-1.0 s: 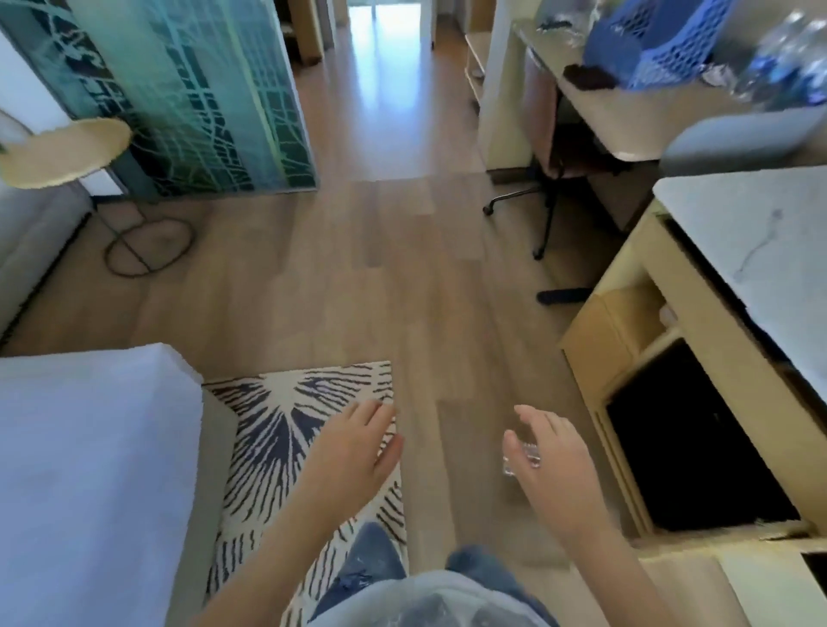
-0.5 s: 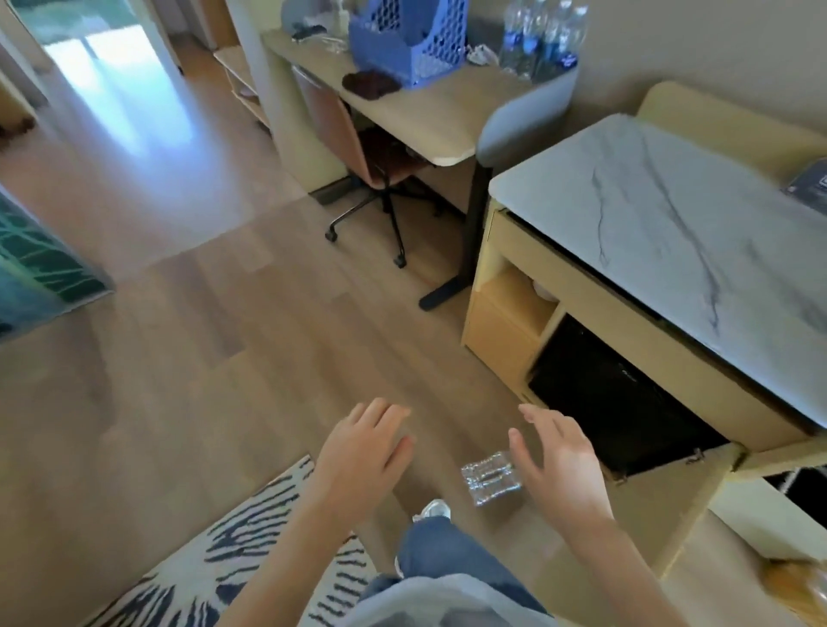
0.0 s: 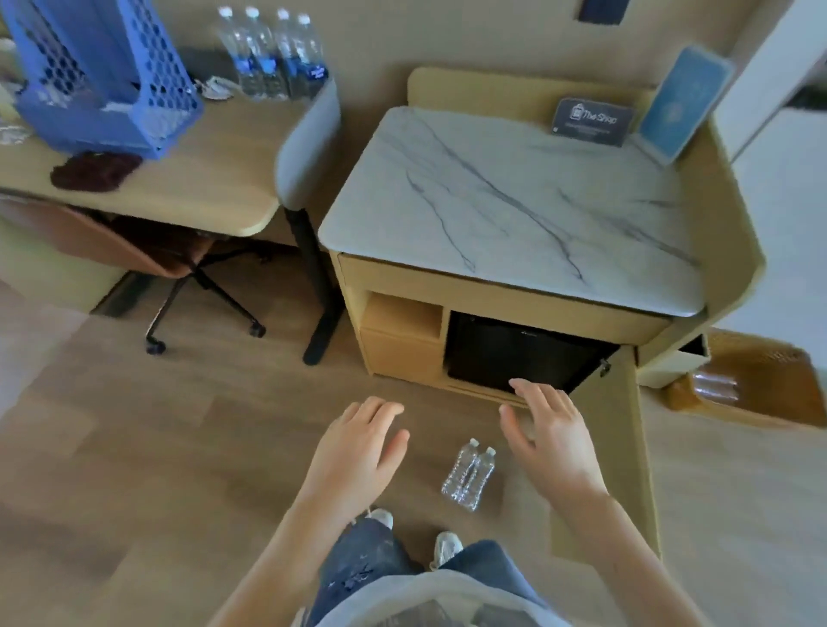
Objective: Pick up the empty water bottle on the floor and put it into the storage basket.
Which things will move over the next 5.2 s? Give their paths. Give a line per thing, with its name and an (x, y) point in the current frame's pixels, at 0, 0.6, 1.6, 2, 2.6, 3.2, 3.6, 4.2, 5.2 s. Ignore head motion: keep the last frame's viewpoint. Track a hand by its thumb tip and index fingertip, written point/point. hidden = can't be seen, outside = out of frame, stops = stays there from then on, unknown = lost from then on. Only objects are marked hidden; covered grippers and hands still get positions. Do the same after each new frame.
empty clear plastic water bottle: (460, 469) (460, 469) (460, 469) (458, 468) (460, 457) (473, 408) (511, 327) (610, 401) hidden
empty clear plastic water bottle: (478, 480) (478, 480) (478, 480) (474, 477) (482, 476) (523, 445) (615, 392) (749, 569) hidden
left hand: (405, 430)/(402, 415) (407, 402)/(418, 387) (454, 458)/(454, 454) (461, 469)/(453, 456) (464, 463)/(452, 458) (477, 423)/(465, 409) (513, 359)/(511, 324) (606, 440)/(612, 396) unknown
right hand: (507, 411)/(514, 386) (479, 432)/(498, 427) (480, 473)/(486, 472) (471, 476)/(488, 473) (476, 479)/(490, 478) (507, 449)/(536, 451) (574, 407)/(637, 401) (677, 554)/(802, 614) unknown

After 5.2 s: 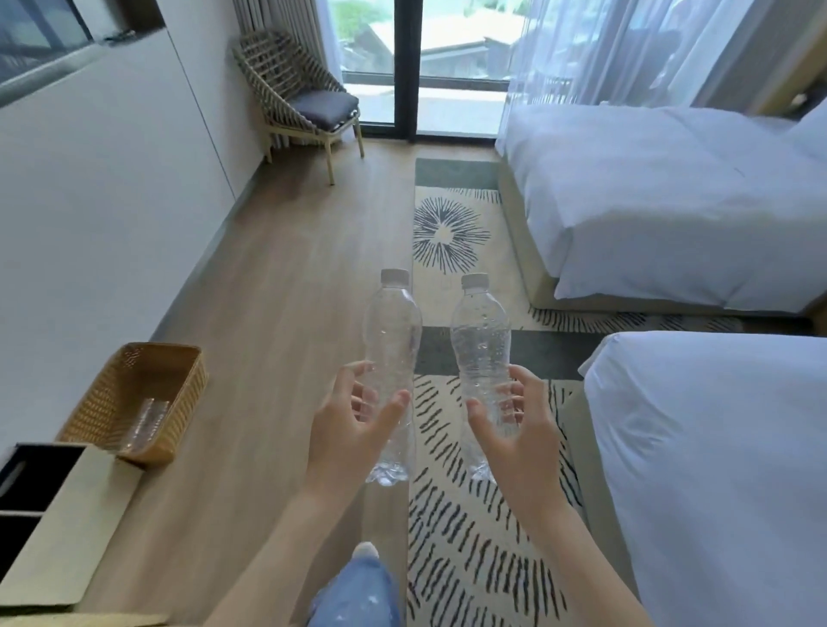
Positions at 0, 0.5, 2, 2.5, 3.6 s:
empty clear plastic water bottle: (390, 376) (350, 182) (89, 230) (130, 337) (160, 388)
empty clear plastic water bottle: (482, 376) (411, 183) (99, 205) (133, 322) (166, 378)
left hand: (404, 391)/(377, 365) (355, 184)/(341, 179) (98, 223)/(85, 237) (135, 330)/(128, 344) (171, 383)/(161, 397)
right hand: (469, 402)/(501, 368) (402, 197)/(426, 183) (108, 210)/(102, 201) (137, 324)/(137, 318) (175, 380)/(171, 372)

